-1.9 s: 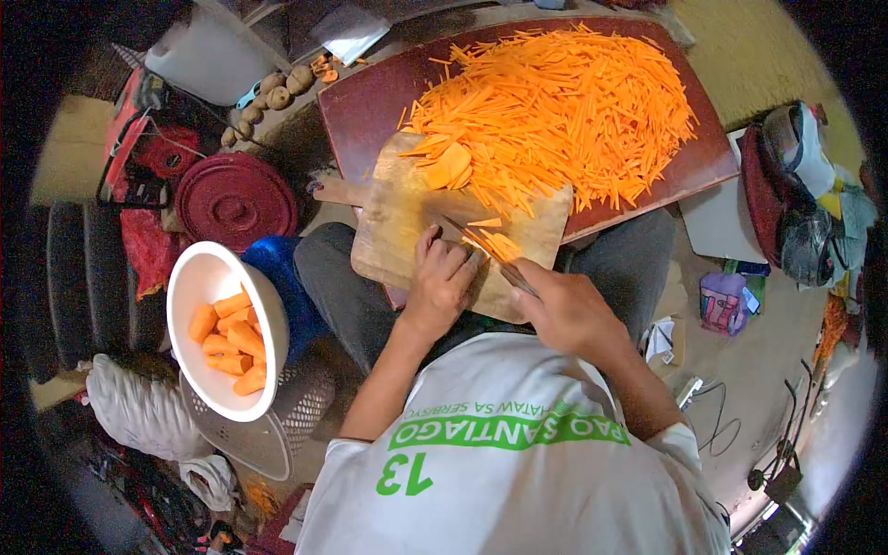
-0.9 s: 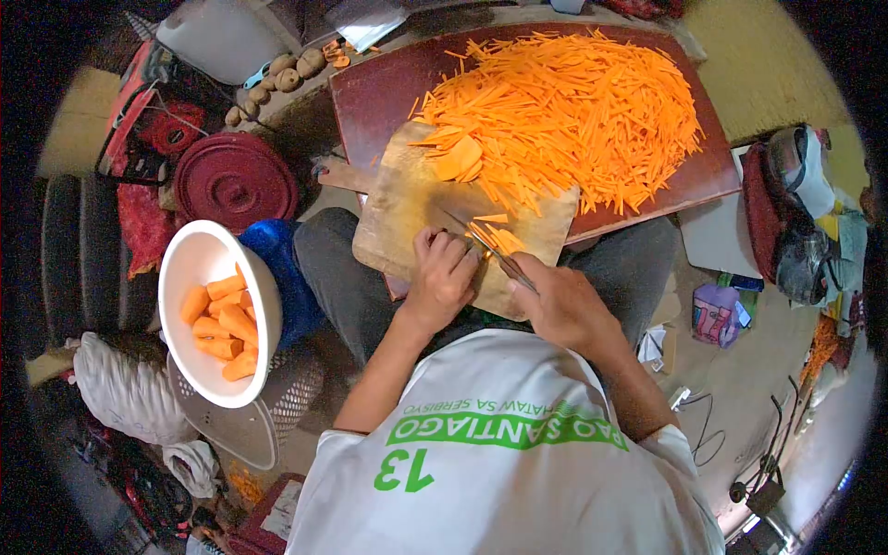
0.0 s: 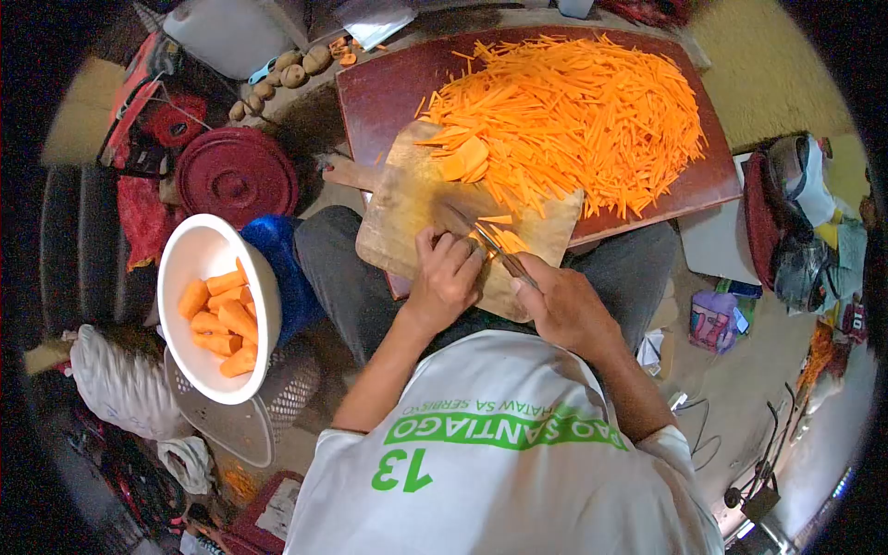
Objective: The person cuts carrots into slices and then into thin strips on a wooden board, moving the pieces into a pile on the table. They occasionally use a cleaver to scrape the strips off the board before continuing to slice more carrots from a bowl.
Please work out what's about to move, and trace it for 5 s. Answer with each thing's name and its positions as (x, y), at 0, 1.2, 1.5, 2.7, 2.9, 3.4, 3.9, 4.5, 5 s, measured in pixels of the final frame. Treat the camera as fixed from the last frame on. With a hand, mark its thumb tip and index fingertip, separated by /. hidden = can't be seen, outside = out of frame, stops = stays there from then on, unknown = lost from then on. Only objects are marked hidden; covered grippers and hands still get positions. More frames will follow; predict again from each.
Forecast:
cleaver with wooden handle: (491, 246) (487, 241) (490, 245) (497, 244) (512, 264) (515, 268) (520, 259) (517, 225) (498, 247)
bunch of thin carrot strips: (504, 239) (504, 239) (504, 239) (506, 231) (506, 244) (515, 224) (509, 237) (525, 199) hidden
left hand: (473, 277)/(481, 252) (472, 277)/(480, 255) (473, 277)/(482, 253) (466, 240)/(464, 226) (501, 264)/(499, 219) (492, 208)/(484, 176) (446, 212)/(435, 197) (448, 217)/(440, 199) (421, 204)/(415, 189)
right hand: (518, 286)/(521, 273) (518, 283)/(517, 268) (516, 289)/(518, 275) (533, 302)/(538, 265) (539, 311)/(542, 285) (549, 320)/(552, 295) (560, 290)/(558, 271) (562, 279)/(570, 245) (531, 299)/(534, 271)

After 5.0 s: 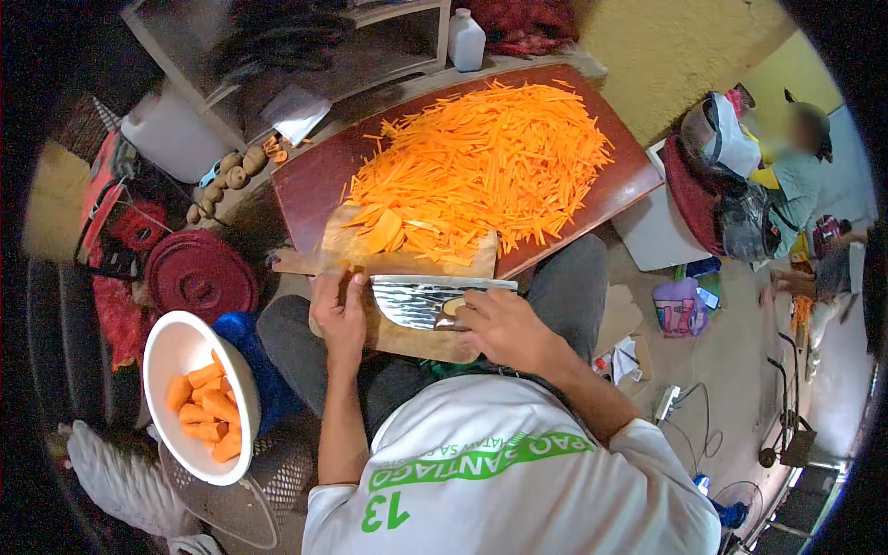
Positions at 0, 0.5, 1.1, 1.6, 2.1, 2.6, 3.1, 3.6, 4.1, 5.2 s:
flat carrot slice: hidden hidden hidden hidden hidden (375, 218) (363, 225) (350, 296) (370, 308) (405, 302)
left hand: (353, 277)/(346, 266) (285, 299)/(275, 290) (302, 289)/(295, 284) (386, 258)/(375, 244) (396, 236)/(384, 222) (367, 227)/(366, 224) (348, 234)/(348, 236) (340, 306)/(328, 285) (372, 331)/(357, 305) (417, 338)/(410, 323)
right hand: (466, 338)/(462, 312) (572, 260)/(596, 234) (570, 258)/(594, 231) (571, 257)/(595, 230) (570, 258)/(595, 231) (570, 258)/(595, 231) (572, 259)/(595, 232) (566, 273)/(574, 238) (495, 336)/(461, 308) (469, 366)/(450, 323)

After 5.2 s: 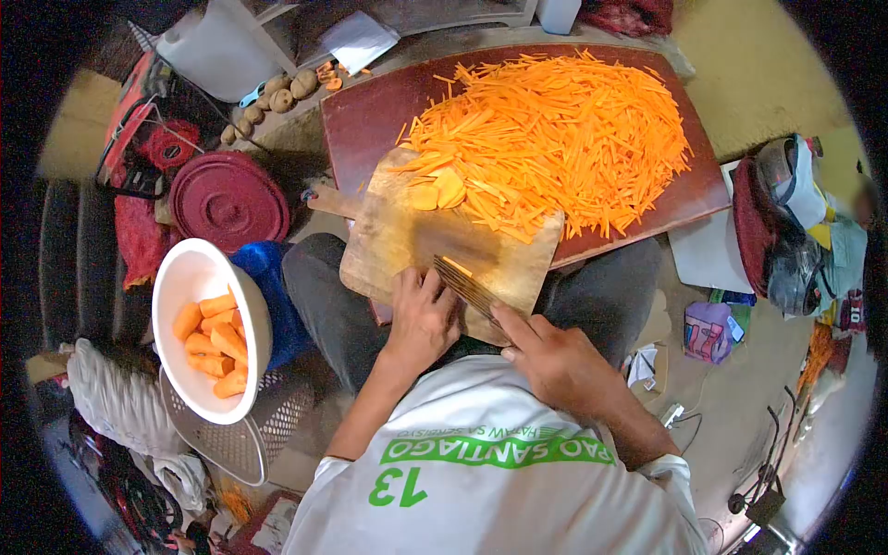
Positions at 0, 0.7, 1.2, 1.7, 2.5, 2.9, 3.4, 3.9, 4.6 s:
cleaver with wooden handle: (475, 290) (448, 272) (456, 283) (457, 285) (451, 286) (436, 277) (449, 285) (448, 285) (438, 281)
left hand: (457, 311)/(453, 294) (453, 309)/(458, 285) (449, 308)/(457, 285) (451, 307)/(454, 285) (445, 311)/(446, 287) (438, 306)/(445, 286) stops
right hand: (510, 359)/(501, 307) (485, 328)/(473, 284) (492, 340)/(482, 297) (492, 339)/(485, 300) (485, 337)/(477, 298) (471, 333)/(459, 286) (482, 341)/(475, 300) (480, 335)/(470, 293) (471, 330)/(462, 289)

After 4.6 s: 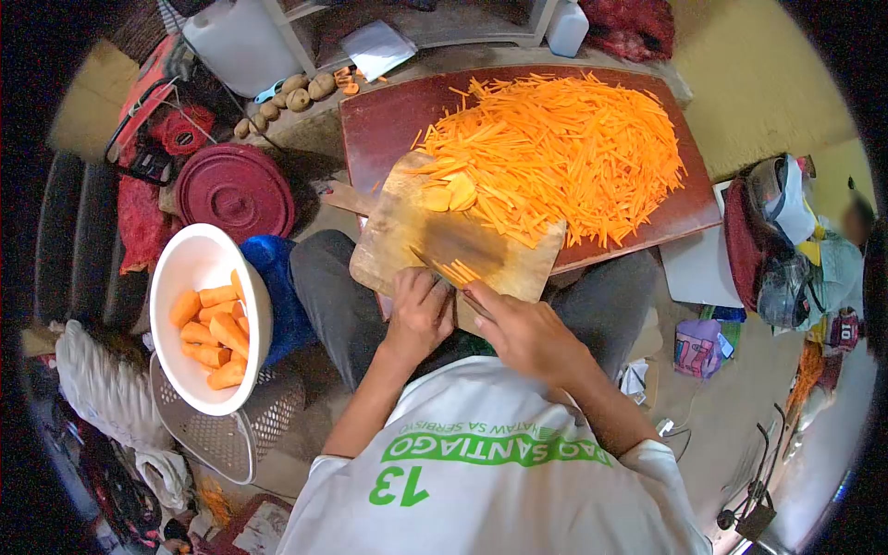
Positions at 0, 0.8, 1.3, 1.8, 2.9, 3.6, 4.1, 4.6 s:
cleaver with wooden handle: (448, 277) (445, 280) (473, 290) (493, 237) (533, 273) (514, 284) (510, 269) (492, 289)
small carrot slice: hidden hidden hidden hidden hidden (425, 187) (444, 222) (465, 260)
left hand: (447, 299)/(450, 284) (447, 298)/(448, 282) (449, 293)/(448, 278) (447, 288)/(445, 278) (479, 204)/(483, 177) (427, 202)/(420, 174) (468, 273)/(461, 258) (453, 292)/(460, 266)
right hand: (479, 323)/(472, 283) (475, 320)/(469, 280) (503, 337)/(498, 298) (529, 272)/(523, 240) (550, 320)/(536, 285) (537, 319)/(537, 299) (535, 312)/(532, 286) (520, 335)/(518, 310)

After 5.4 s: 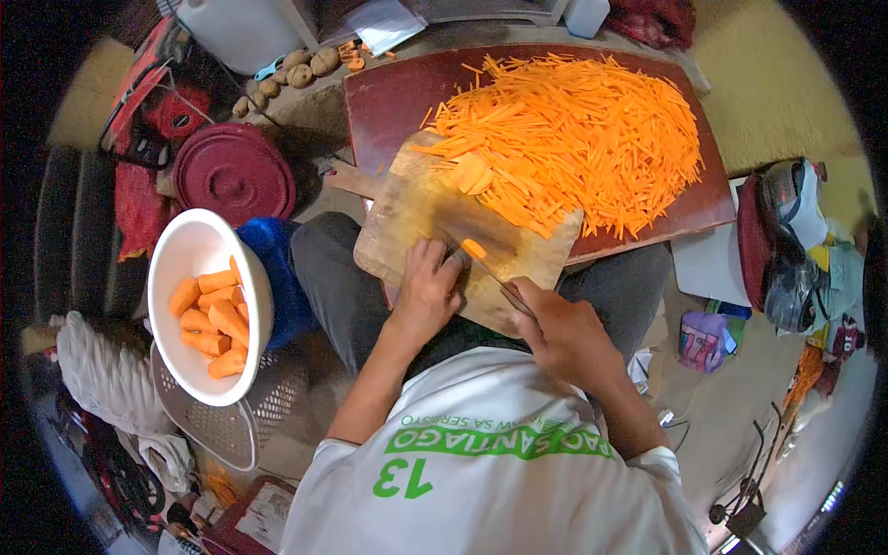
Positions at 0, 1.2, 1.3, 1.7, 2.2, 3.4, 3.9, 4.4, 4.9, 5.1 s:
cleaver with wooden handle: (491, 276) (482, 273) (479, 268) (481, 259) (483, 270) (544, 259) (502, 268) (506, 262) (508, 253) (489, 231)
stacked carrot slices: (469, 173) (469, 173) (469, 173) (469, 173) (469, 173) (460, 215) (480, 238) (471, 234) (471, 231) (478, 231)
left hand: (452, 286)/(462, 259) (451, 273)/(454, 261) (450, 272)/(453, 261) (452, 272)/(453, 262) (444, 264)/(446, 260) (465, 235)/(454, 201) (479, 276)/(478, 258) (484, 280)/(491, 248) (491, 274)/(490, 255) (490, 275)/(491, 253)
right hand: (516, 319)/(516, 292) (503, 310)/(505, 289) (501, 304)/(502, 282) (508, 301)/(507, 275) (523, 307)/(519, 286) (563, 309)/(562, 283) (524, 315)/(527, 278) (526, 325)/(533, 281) (530, 315)/(534, 272) (516, 298)/(519, 256)

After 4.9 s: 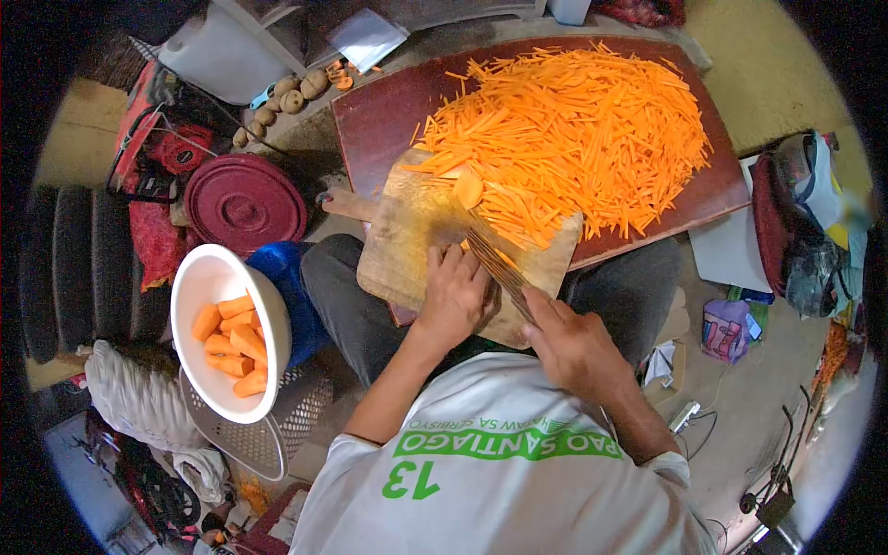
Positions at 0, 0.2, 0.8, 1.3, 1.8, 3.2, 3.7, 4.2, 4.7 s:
cleaver with wooden handle: (501, 269) (481, 248) (483, 259) (483, 264) (471, 254) (479, 275) stops
stacked carrot slices: (466, 247) (474, 246) (486, 250) (484, 246) (479, 242) (479, 256) stops
left hand: (490, 288)/(486, 270) (489, 289)/(487, 268) (485, 292)/(485, 268) (480, 295)/(481, 267) (478, 293)/(482, 268) (471, 293)/(472, 271) stops
right hand: (527, 330)/(529, 286) (512, 313)/(514, 270) (512, 318)/(515, 278) (510, 321)/(511, 278) (498, 303)/(497, 258) (505, 316)/(501, 275) (502, 311)/(498, 274) (498, 305)/(494, 268) (498, 313)/(499, 278)

